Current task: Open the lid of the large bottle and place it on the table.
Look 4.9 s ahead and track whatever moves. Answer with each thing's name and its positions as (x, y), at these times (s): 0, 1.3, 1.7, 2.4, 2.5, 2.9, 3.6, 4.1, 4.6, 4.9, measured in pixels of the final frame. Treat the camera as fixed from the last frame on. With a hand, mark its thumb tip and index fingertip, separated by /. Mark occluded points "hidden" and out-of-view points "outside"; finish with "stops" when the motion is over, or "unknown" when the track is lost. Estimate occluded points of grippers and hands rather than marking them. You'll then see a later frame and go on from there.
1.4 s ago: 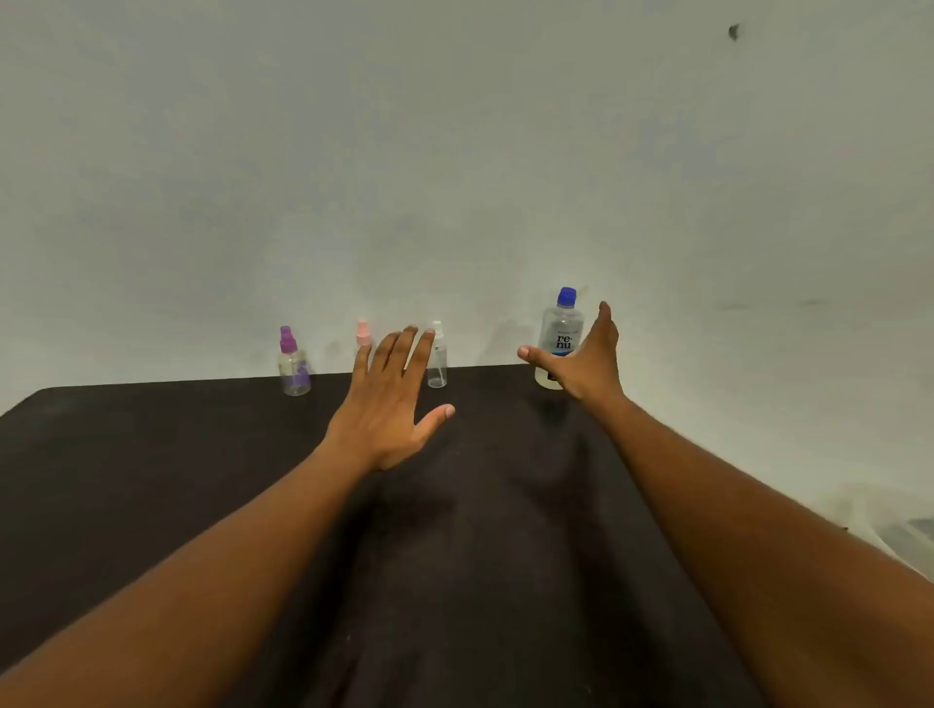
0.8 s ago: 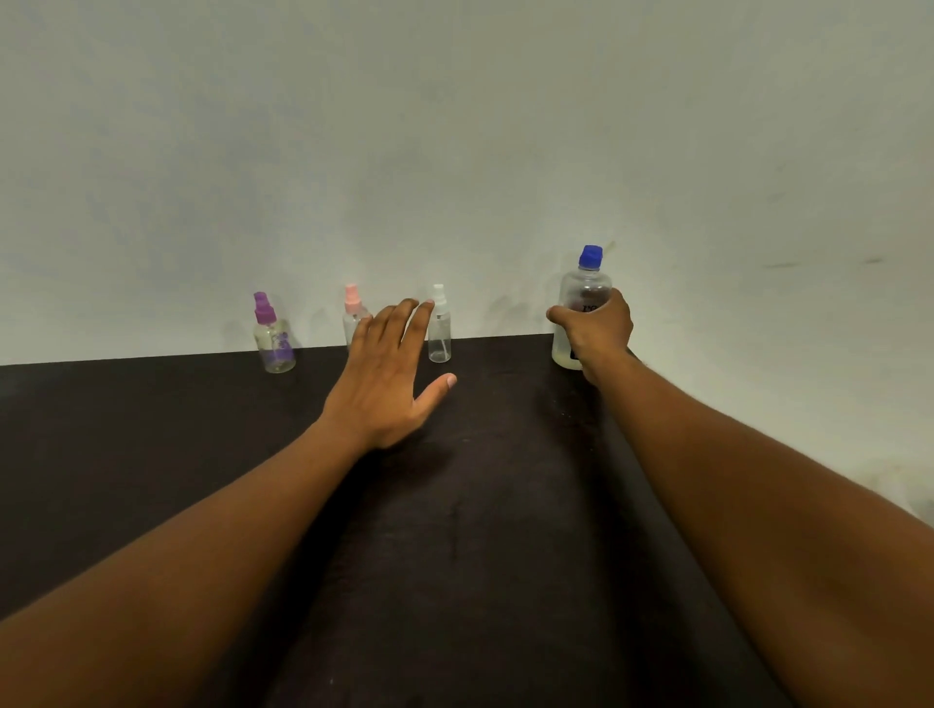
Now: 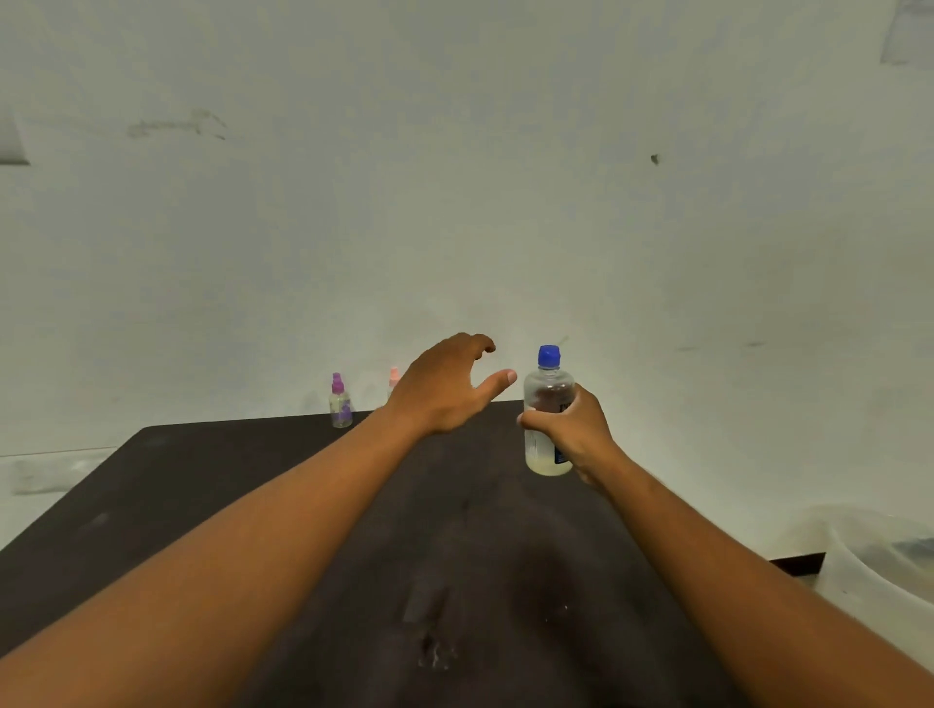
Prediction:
large clear bottle with blue label: (549, 418) (536, 445) (535, 445) (535, 445) (536, 445) (536, 445) (563, 441) (629, 441) (663, 447) (665, 450)
blue screw cap: (549, 355) (535, 382) (533, 385) (539, 370) (539, 372) (540, 373) (561, 335) (563, 398) (593, 463) (596, 471)
left hand: (511, 369)/(493, 346) (559, 375)/(538, 368) (547, 382)/(548, 368) (544, 388)/(542, 372) (542, 388)/(542, 373) (537, 388)/(546, 372) (553, 353)/(564, 331) (557, 417)/(565, 397) (584, 478)/(597, 462) (594, 486)/(602, 455)
right hand: (518, 413)/(541, 386) (503, 442)/(531, 403) (503, 442)/(533, 402) (503, 443)/(533, 402) (503, 443)/(532, 401) (504, 442)/(534, 399) (532, 440)/(558, 400) (599, 439)/(615, 409) (635, 442)/(651, 415) (635, 445)/(652, 418)

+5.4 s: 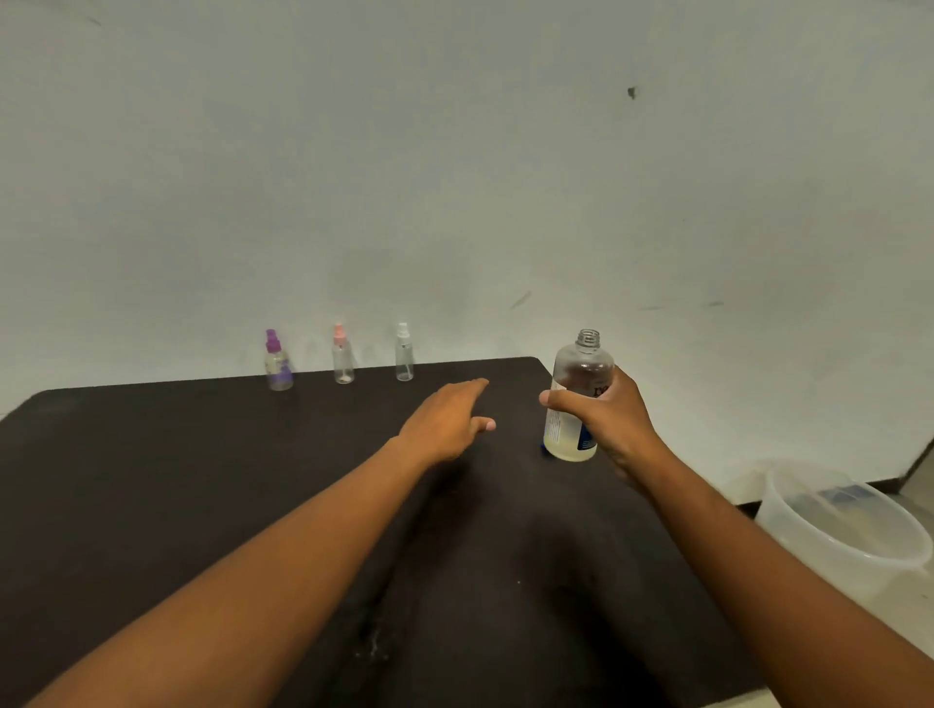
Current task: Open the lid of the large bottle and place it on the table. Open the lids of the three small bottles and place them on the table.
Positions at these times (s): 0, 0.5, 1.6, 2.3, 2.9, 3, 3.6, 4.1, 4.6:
large clear bottle with blue label: (578, 396) (499, 377) (501, 407) stops
small slim clear bottle: (404, 361) (404, 361) (404, 361) (404, 361) (404, 361) (404, 361) (403, 353) (397, 356) (386, 363)
white spray top with tube: (403, 330) (403, 330) (403, 330) (403, 330) (403, 330) (403, 330) (406, 332) (399, 329) (384, 326)
left hand: (492, 422)/(482, 374) (407, 416)/(397, 369) (390, 416)/(372, 360) (384, 401)/(340, 308) (371, 410)/(339, 348) (370, 405)/(341, 346) (359, 379)/(335, 331) (353, 360)/(326, 310) (349, 322)/(325, 260)
right hand: (546, 394)/(563, 368) (467, 378)/(490, 348) (472, 410)/(506, 378) (424, 411)/(459, 316) (371, 410)/(414, 347) (371, 404)/(415, 347) (381, 364)/(407, 347) (383, 359)/(396, 346) (368, 367)/(375, 349)

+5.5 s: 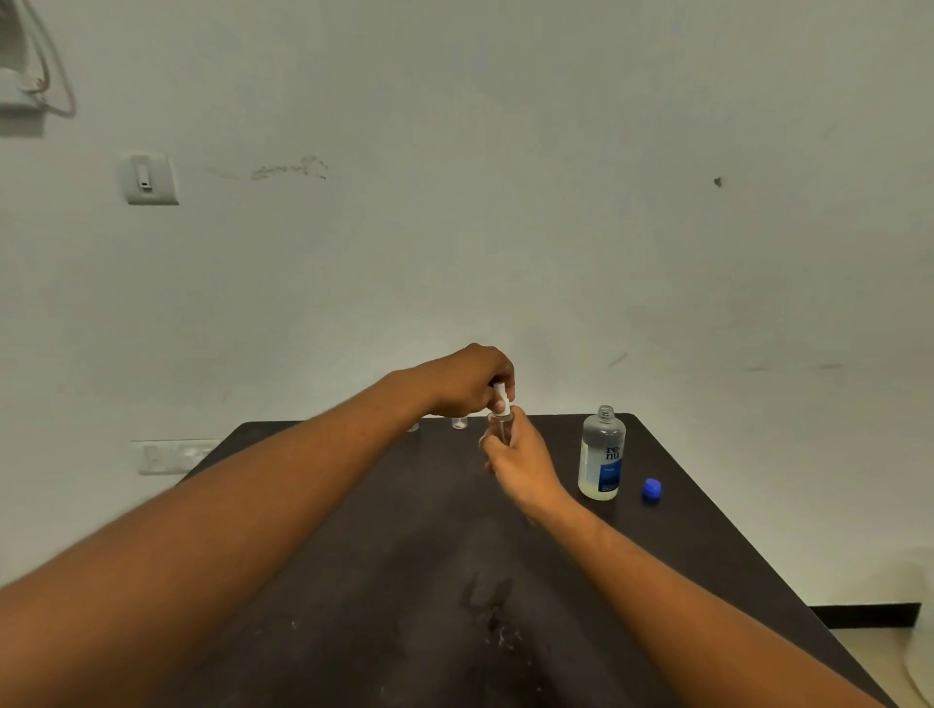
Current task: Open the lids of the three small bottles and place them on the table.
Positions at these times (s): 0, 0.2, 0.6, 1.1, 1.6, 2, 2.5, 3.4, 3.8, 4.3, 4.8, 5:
small slim clear bottle: (501, 429) (504, 427) (500, 427) (497, 424) (503, 425) (497, 426) (496, 424) (506, 413) (500, 419) (504, 429) (505, 455) (504, 463)
white spray top with tube: (502, 397) (505, 394) (503, 394) (500, 392) (503, 393) hidden hidden (507, 378) (485, 343) (459, 344) (461, 414) (464, 431)
left hand: (496, 399)/(507, 397) (499, 396)/(507, 397) (508, 397)/(501, 395) (505, 395)/(498, 393) (507, 394)/(500, 389) (517, 396)/(493, 391) (523, 387)/(481, 389) (503, 382)/(515, 367) (496, 339)/(484, 338) (466, 334)/(460, 330) (470, 410)/(461, 406) (473, 426)/(465, 423)
right hand: (488, 433)/(485, 420) (492, 431)/(489, 416) (488, 432)/(490, 403) (483, 431)/(482, 413) (489, 430)/(487, 417) (483, 432)/(482, 416) (480, 430)/(481, 418) (487, 415)/(491, 402) (482, 429)/(489, 414) (492, 438)/(493, 428) (489, 459)/(498, 441) (488, 468)/(499, 449)

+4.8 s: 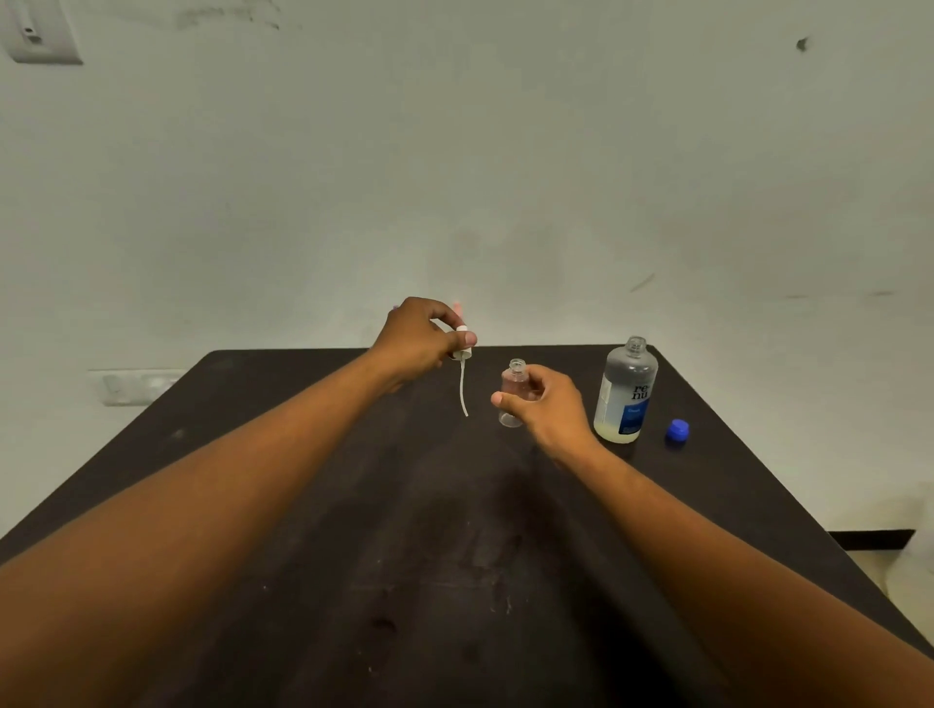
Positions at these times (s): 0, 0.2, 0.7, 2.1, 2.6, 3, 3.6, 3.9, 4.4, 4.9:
small slim clear bottle: (514, 393) (512, 402) (514, 416) stops
white spray top with tube: (463, 345) (466, 364) (474, 407) (468, 427) stops
small clear bottle: (463, 353) (463, 353) (463, 353) (463, 353) (463, 353) (463, 353) (426, 334) (432, 333) (431, 298) (412, 333)
pink spray top with tube: (457, 309) (457, 309) (457, 309) (457, 309) (457, 309) (457, 309) (455, 309) (457, 308) (470, 270) (466, 274)
left hand: (474, 340)/(462, 335) (477, 359)/(467, 355) (487, 403)/(475, 400) (479, 410)/(460, 417) (467, 393)/(444, 388) (445, 341)/(423, 324) (443, 346)/(434, 327) (442, 346)/(436, 331) (431, 312)/(423, 294) (447, 283)/(442, 260)
right hand: (495, 398)/(506, 376) (494, 407)/(506, 385) (495, 423)/(507, 401) (526, 387)/(528, 374) (527, 352)/(540, 337) (479, 265)/(504, 256) (443, 330)/(461, 322) (444, 342)/(455, 332) (455, 303)/(465, 290) (450, 322)/(454, 308)

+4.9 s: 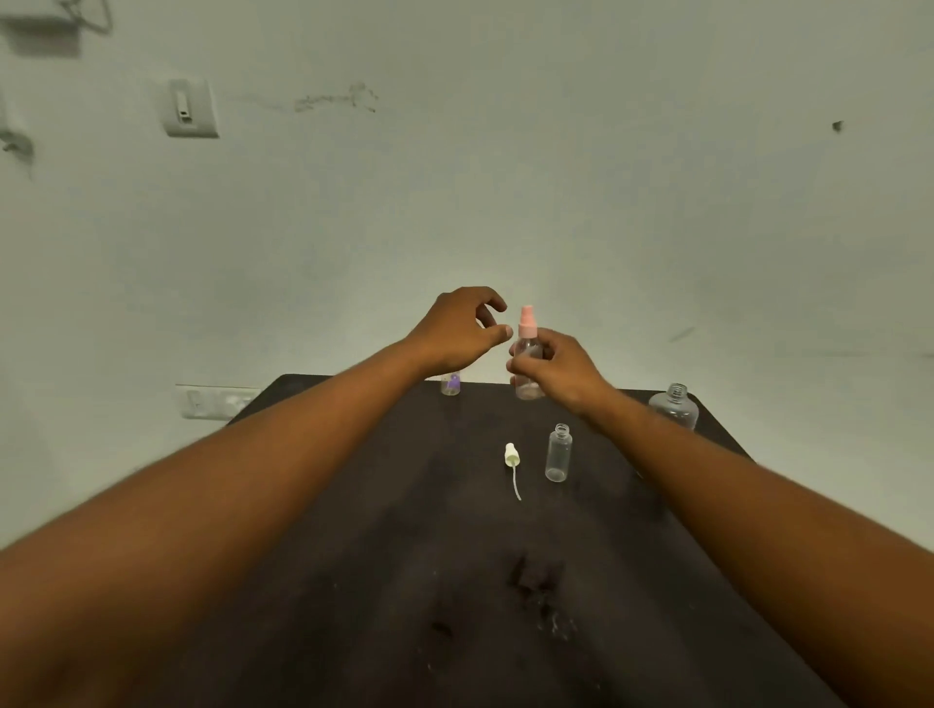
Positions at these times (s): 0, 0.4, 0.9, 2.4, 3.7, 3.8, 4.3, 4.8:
small clear bottle: (528, 369) (520, 398) (517, 392) (515, 392) (488, 410) (483, 412) (475, 425) (461, 439)
pink spray top with tube: (527, 321) (518, 347) hidden (516, 344) (442, 304) (433, 325) (432, 388) (433, 422)
left hand: (510, 328)/(505, 308) (515, 359)/(531, 345) (539, 350)/(499, 357) (507, 356)/(525, 343) (439, 318)/(440, 324) (431, 335)/(431, 340) (430, 399)/(430, 386) (433, 430)/(433, 420)
right hand: (510, 361)/(513, 350) (505, 395)/(500, 383) (497, 384)/(495, 367) (491, 381)/(498, 369) (473, 408)/(473, 396) (469, 408)/(471, 397) (459, 423)/(466, 413) (446, 440)/(458, 427)

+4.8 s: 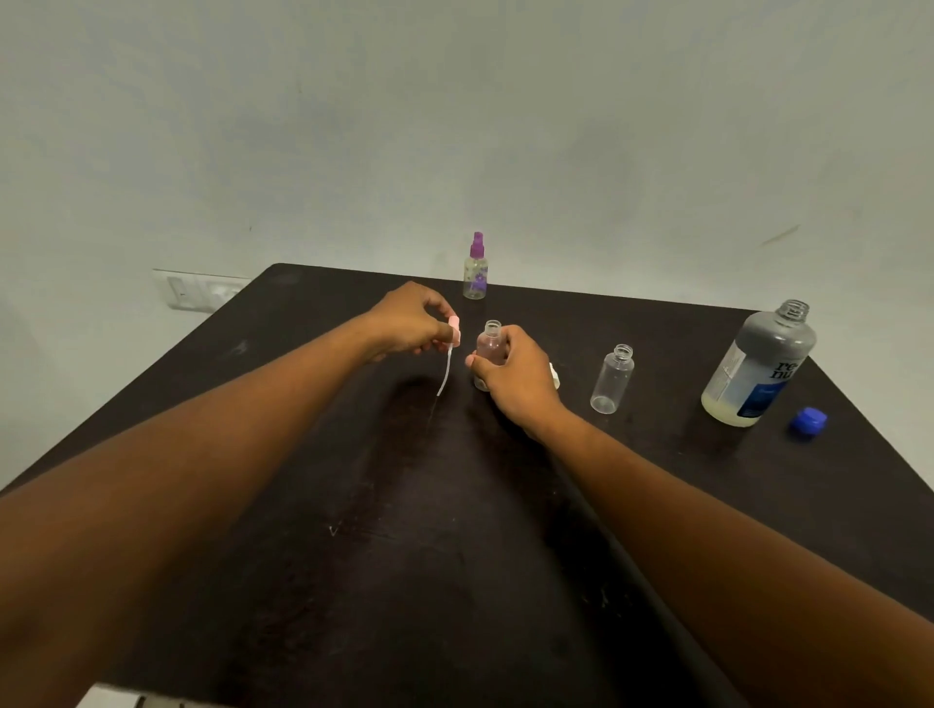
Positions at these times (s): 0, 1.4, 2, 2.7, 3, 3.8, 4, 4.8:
pink spray top with tube: (454, 331) (449, 359) (456, 359) (437, 352) stops
small bottle with purple label: (474, 279) (474, 279) (474, 279) (474, 279) (474, 279) (471, 275) (473, 272) (513, 209)
purple spray top: (477, 245) (477, 245) (477, 245) (477, 245) (477, 245) (477, 245) (479, 242) (513, 160)
left hand: (453, 341)/(454, 328) (453, 358)/(446, 351) (434, 347)/(468, 350) (429, 342)/(461, 318) (425, 326)/(447, 298) (422, 323)/(437, 306) (422, 323)/(439, 307) (424, 264)/(420, 248)
right hand: (470, 355)/(486, 339) (509, 300)/(516, 295) (522, 292)/(526, 288) (530, 269)/(532, 267) (518, 211)/(530, 216) (459, 281)/(483, 262) (471, 285)/(481, 266) (493, 221)/(513, 197)

